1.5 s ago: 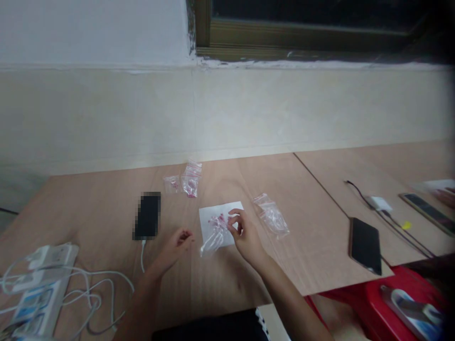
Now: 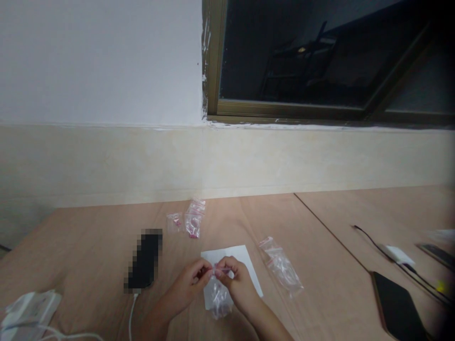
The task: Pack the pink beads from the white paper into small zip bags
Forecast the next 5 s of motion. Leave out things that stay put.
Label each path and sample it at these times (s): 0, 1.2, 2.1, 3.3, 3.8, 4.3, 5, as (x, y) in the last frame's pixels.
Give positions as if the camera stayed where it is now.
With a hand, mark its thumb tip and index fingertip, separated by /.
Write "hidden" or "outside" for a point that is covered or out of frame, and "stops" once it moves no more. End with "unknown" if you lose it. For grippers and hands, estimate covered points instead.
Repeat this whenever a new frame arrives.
small clear zip bag: (220, 294) (224, 300) (270, 255) (275, 258) stops
small clear zip bag: (175, 222) (175, 222) hidden (205, 295) (205, 302) (207, 324) (205, 307)
left hand: (214, 273)/(213, 279) (211, 287)/(207, 294) unknown
right hand: (215, 270)/(218, 276) (227, 280)/(232, 282) (275, 246)/(277, 242) (208, 286)/(212, 293) (207, 304)/(212, 305) (203, 314)/(209, 317) (213, 309)/(216, 314)

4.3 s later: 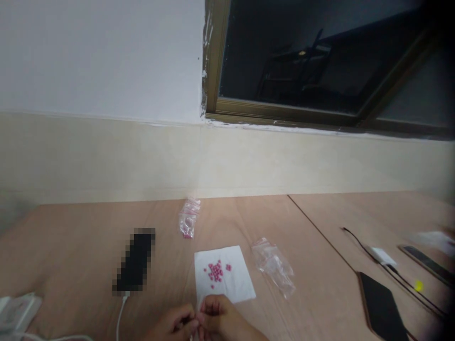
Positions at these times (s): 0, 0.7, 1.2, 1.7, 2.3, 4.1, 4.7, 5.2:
small clear zip bag: (200, 328) (200, 312) (205, 295) (206, 293) (210, 279) (207, 260) (204, 259) (210, 266)
left hand: (202, 320)/(198, 337) (191, 311)/(186, 318) (201, 296)/(209, 276) (200, 306)/(201, 278) (201, 286)/(197, 271) (195, 264)/(193, 265) (192, 266)/(189, 267) unknown
right hand: (197, 318)/(202, 321) (206, 312)/(209, 317) (214, 293)/(218, 302) (216, 295)/(217, 289) (218, 279)/(219, 287) (254, 205)/(256, 202) (237, 252)/(233, 254) (233, 271)/(230, 265)

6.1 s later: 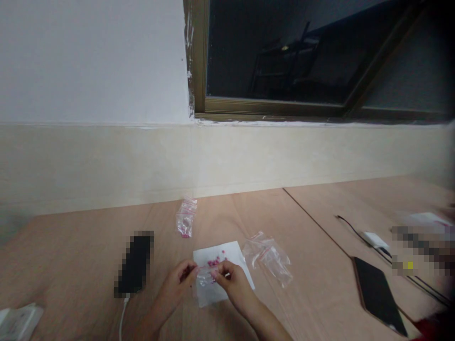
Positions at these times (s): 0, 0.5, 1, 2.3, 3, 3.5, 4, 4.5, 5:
small clear zip bag: (205, 280) (206, 294) (210, 304) (252, 260) (251, 251) stops
small clear zip bag: (185, 224) (185, 224) (185, 224) (185, 224) (187, 240) (190, 254) (186, 231) (192, 273) (202, 301)
left hand: (201, 270)/(199, 276) (198, 284)/(195, 293) (209, 286)/(207, 297) (188, 270)/(187, 275) unknown
right hand: (212, 270)/(217, 278) (212, 283)/(219, 289) (210, 283)/(217, 290) (258, 250)/(255, 259) (257, 239)/(259, 235) (195, 247)/(193, 264) (192, 226)/(192, 230) (191, 265)/(198, 273) (207, 290)/(208, 303)

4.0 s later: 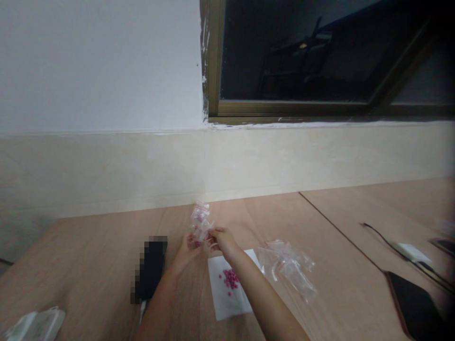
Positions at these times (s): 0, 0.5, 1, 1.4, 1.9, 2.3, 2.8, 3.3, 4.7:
small clear zip bag: (201, 237) (211, 282) (224, 314) (222, 308) (223, 302) (222, 304) (219, 299) (218, 296) (231, 280)
left hand: (204, 246)/(197, 236) (214, 276)/(210, 289) (229, 306)/(225, 328) (211, 301)/(209, 316) (215, 298)/(227, 290) (222, 316)/(229, 291) (220, 313)/(218, 280) (217, 312)/(215, 284) (223, 280)/(219, 265)
right hand: (208, 232)/(208, 236) (210, 275)/(217, 284) (228, 303)/(230, 317) (231, 308)/(236, 321) (229, 308)/(233, 319) (231, 308)/(232, 321) (236, 299)/(238, 283) (235, 299)/(235, 303) (242, 291)/(239, 295)

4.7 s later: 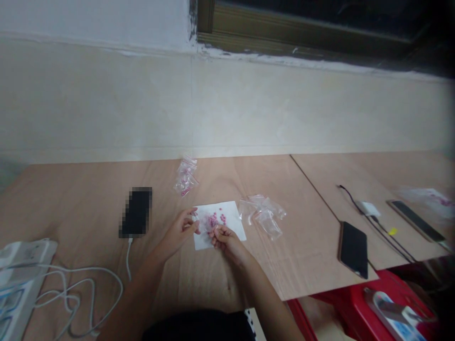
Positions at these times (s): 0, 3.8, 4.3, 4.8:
small clear zip bag: (206, 224) (250, 208) stops
small clear zip bag: (185, 183) hidden (192, 244) (195, 261)
right hand: (216, 231)/(213, 234) (223, 213)/(223, 214) (199, 237)/(202, 248) (188, 264)/(193, 275)

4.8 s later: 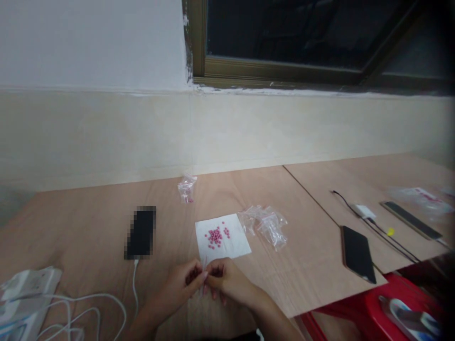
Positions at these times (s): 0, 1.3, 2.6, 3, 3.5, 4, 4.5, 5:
small clear zip bag: (204, 275) (200, 265) (204, 251) (202, 248) (202, 247) (203, 242) (208, 234) (210, 236)
left hand: (208, 274)/(204, 284) (201, 268)/(203, 253) (202, 266)/(201, 245) (198, 260)/(198, 242) (197, 258)/(197, 240) (199, 253)/(196, 234) (200, 239)/(197, 226) (201, 241)/(196, 252)
right hand: (197, 278)/(203, 290) (204, 270)/(206, 277) (215, 251)/(217, 244) (214, 251)/(213, 255) (214, 247)/(216, 254) (216, 244)/(217, 251) (219, 242)/(219, 247) (220, 243)/(221, 247)

